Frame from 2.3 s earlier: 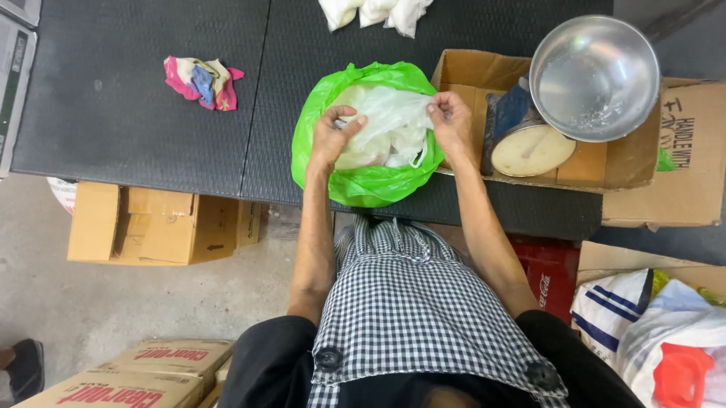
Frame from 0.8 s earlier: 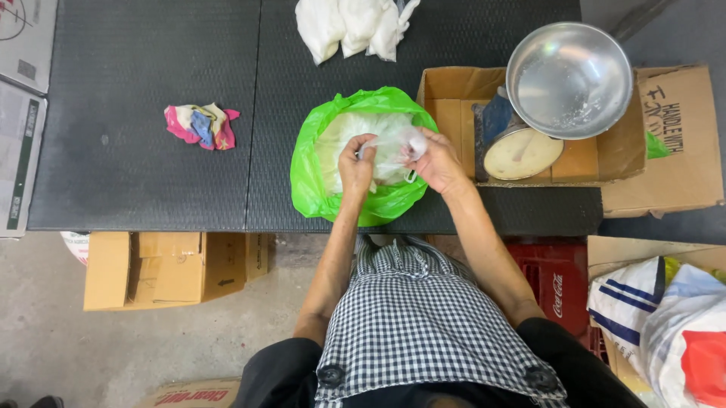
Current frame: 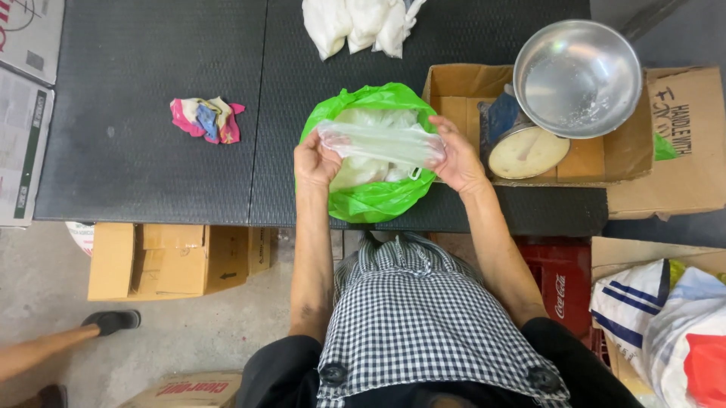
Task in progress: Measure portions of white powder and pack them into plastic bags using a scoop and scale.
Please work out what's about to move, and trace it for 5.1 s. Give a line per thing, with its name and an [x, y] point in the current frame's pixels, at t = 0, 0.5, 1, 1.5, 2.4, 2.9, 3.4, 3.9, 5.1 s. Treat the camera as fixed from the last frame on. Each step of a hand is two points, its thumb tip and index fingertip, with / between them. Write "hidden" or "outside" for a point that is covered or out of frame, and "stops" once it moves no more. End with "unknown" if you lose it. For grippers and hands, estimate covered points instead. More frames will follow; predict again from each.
translucent white plastic bag: [381, 143] [392, 145] [388, 157] [514, 163] [590, 74] [575, 78] [552, 79] [562, 82] [551, 80]
red plastic scoop: [707, 368] [707, 368] [707, 368] [707, 368] [707, 368] [707, 368] [707, 368] [707, 368] [695, 350]
left hand: [318, 128]/[331, 119] [356, 154]/[352, 138] [342, 127]/[350, 125] [471, 171]/[484, 161] [541, 100]/[573, 56] [542, 90]/[559, 55] [532, 78]/[531, 73] [559, 81]/[556, 72] [621, 288]/[635, 273]
right hand: [443, 130]/[434, 120] [454, 116]/[448, 118] [429, 171]/[428, 161] [586, 162]/[587, 145] [654, 107]/[682, 51] [638, 95]/[638, 61] [597, 97]/[582, 97] [590, 92]/[603, 92] [700, 397]/outside

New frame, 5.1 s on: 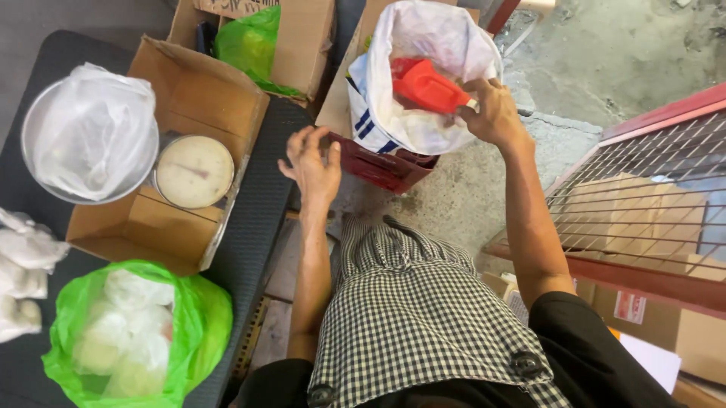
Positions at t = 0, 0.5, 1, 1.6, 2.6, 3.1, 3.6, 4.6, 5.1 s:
red plastic scoop: [431, 87] [416, 88] [424, 79] [464, 71] [443, 70] [448, 72] [463, 67] [452, 39] [344, 62]
white sack with blue stripes: [424, 79] [424, 79] [432, 84] [442, 59] [481, 56] [477, 60] [475, 56] [432, 84] [432, 84]
left hand: [337, 147]/[326, 131] [378, 147]/[364, 135] [408, 151]/[387, 146] [441, 134]/[435, 126] [425, 76]/[404, 74] [416, 82]/[400, 82] [408, 73]/[394, 73] [364, 109]/[347, 110] [278, 162]/[264, 156]
right hand: [460, 112]/[467, 88] [435, 104]/[440, 74] [437, 82]/[441, 64] [477, 60]/[474, 54] [456, 74]/[460, 54] [466, 75]/[471, 57] [487, 72]/[494, 50] [482, 40]/[490, 20] [372, 57]/[373, 35]

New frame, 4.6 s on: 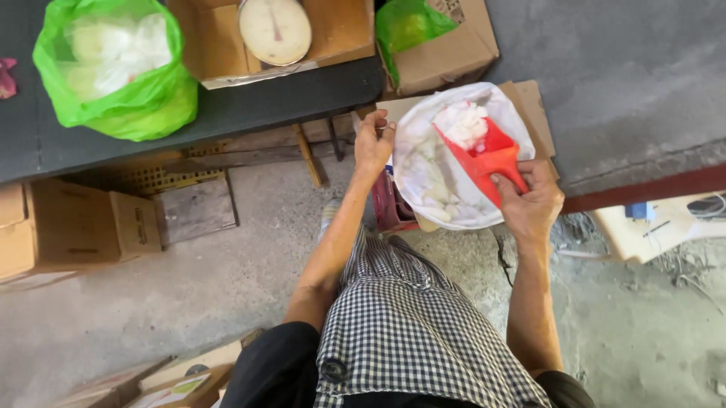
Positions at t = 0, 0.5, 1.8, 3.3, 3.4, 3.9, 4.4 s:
red plastic scoop: [483, 152] [400, 67] outside outside outside outside [391, 9]
left hand: [392, 125]/[384, 113] [299, 76]/[295, 59] outside outside outside outside [255, 12]/outside
right hand: [495, 173]/[513, 169] [420, 86]/[435, 74] outside outside outside outside [418, 49]/[433, 43]

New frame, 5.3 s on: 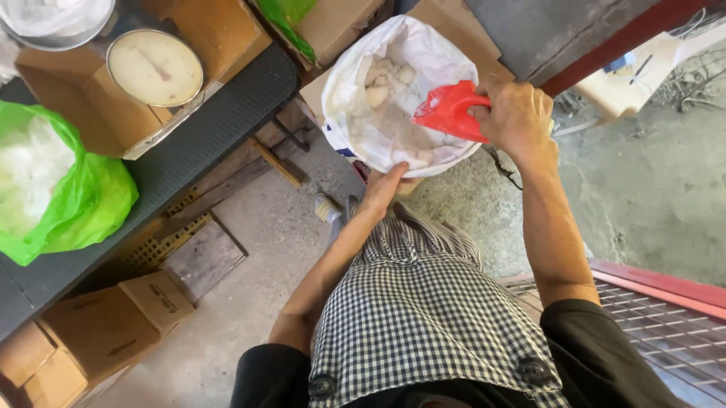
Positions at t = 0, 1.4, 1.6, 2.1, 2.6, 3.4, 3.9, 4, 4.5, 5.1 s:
red plastic scoop: [451, 111] [449, 123] [448, 125] [438, 137] [426, 129] [404, 157] [427, 151] [426, 151] [421, 146] [427, 143]
white sack with blue stripes: [399, 97] [443, 120] [454, 114] [458, 124] [442, 125] [423, 133] [428, 135] [427, 135] stops
left hand: [404, 164]/[403, 160] [381, 135]/[359, 106] [381, 122]/[372, 93] [380, 138]/[372, 104] [367, 139]/[354, 107] [351, 136]/[341, 112] [369, 131]/[341, 109] [368, 130]/[341, 106] [355, 120]/[347, 112] [348, 120]/[339, 109]
right hand: [473, 111]/[480, 91] [460, 131]/[465, 122] [454, 134]/[463, 124] [455, 144]/[450, 127] [443, 139]/[446, 120] [420, 173]/[427, 166] [449, 169]/[459, 161] [449, 168]/[460, 163] [443, 164]/[455, 161] [446, 157]/[456, 152]

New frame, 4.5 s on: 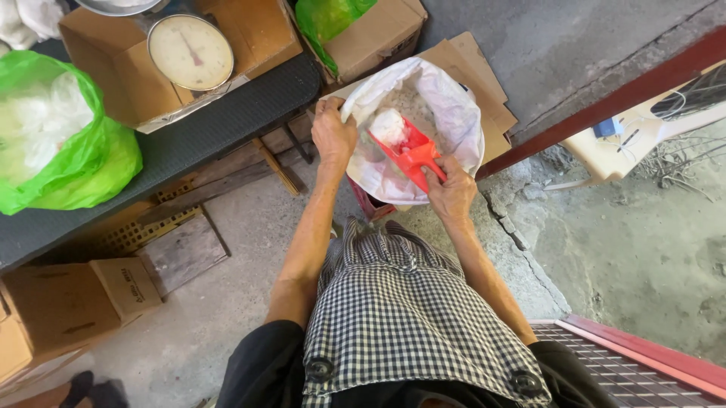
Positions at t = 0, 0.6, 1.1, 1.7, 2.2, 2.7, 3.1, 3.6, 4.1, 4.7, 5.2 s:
translucent white plastic bag: [120, 5] [120, 5] [120, 5] [120, 5] [120, 5] [120, 5] [120, 5] [120, 5] outside outside outside
red plastic scoop: [406, 147] [412, 146] [420, 149] [424, 146] [427, 142] [404, 116] [284, 66] outside outside outside outside
white sack with blue stripes: [413, 131] [409, 133] [405, 131] [397, 125] [388, 149] stops
left hand: [349, 115]/[343, 106] [343, 114]/[336, 102] [338, 119]/[334, 106] [374, 136]/[365, 129] [363, 158]/[369, 132] [339, 146]/[330, 126] [236, 121]/[213, 101] [65, 9]/outside outside outside outside
right hand: [424, 167]/[435, 166] [427, 162]/[437, 158] [437, 166]/[446, 163] [444, 163]/[456, 161] [450, 159]/[461, 157] [432, 132]/[444, 123] [319, 65]/[323, 49] outside outside outside outside

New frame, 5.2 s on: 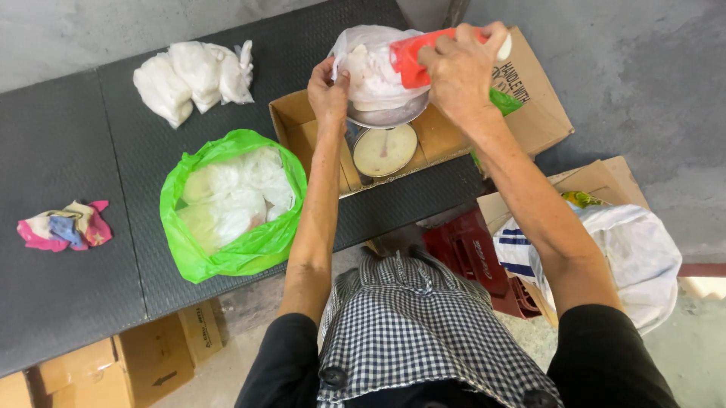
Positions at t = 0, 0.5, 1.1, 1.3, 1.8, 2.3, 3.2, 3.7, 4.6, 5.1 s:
translucent white plastic bag: [374, 70] [369, 66] [358, 65] stops
red plastic scoop: [417, 59] [423, 62] [571, 138] [632, 227] [620, 286] [586, 243] [612, 270] [635, 261] [648, 239] [576, 187]
white sack with blue stripes: [597, 265] [597, 265] [597, 265] [597, 265] [611, 262] [644, 268] [659, 274] [673, 276] [610, 257] [611, 276]
left hand: [345, 71]/[337, 60] [348, 77]/[335, 61] [404, 107]/[387, 88] [474, 144]/[470, 128] [578, 228]/[573, 199] [583, 232]/[584, 209] [565, 230]/[562, 213] [572, 229]/[574, 217] [525, 210]/[521, 197] [448, 185]/[446, 174]
right hand: [438, 63]/[429, 65] [452, 73]/[448, 61] [617, 166]/[632, 162] [673, 254]/[692, 248] [636, 310]/[651, 304] [592, 256]/[605, 249] [626, 292]/[642, 289] [647, 284]/[661, 287] [674, 264]/[693, 265] [613, 206]/[630, 194]

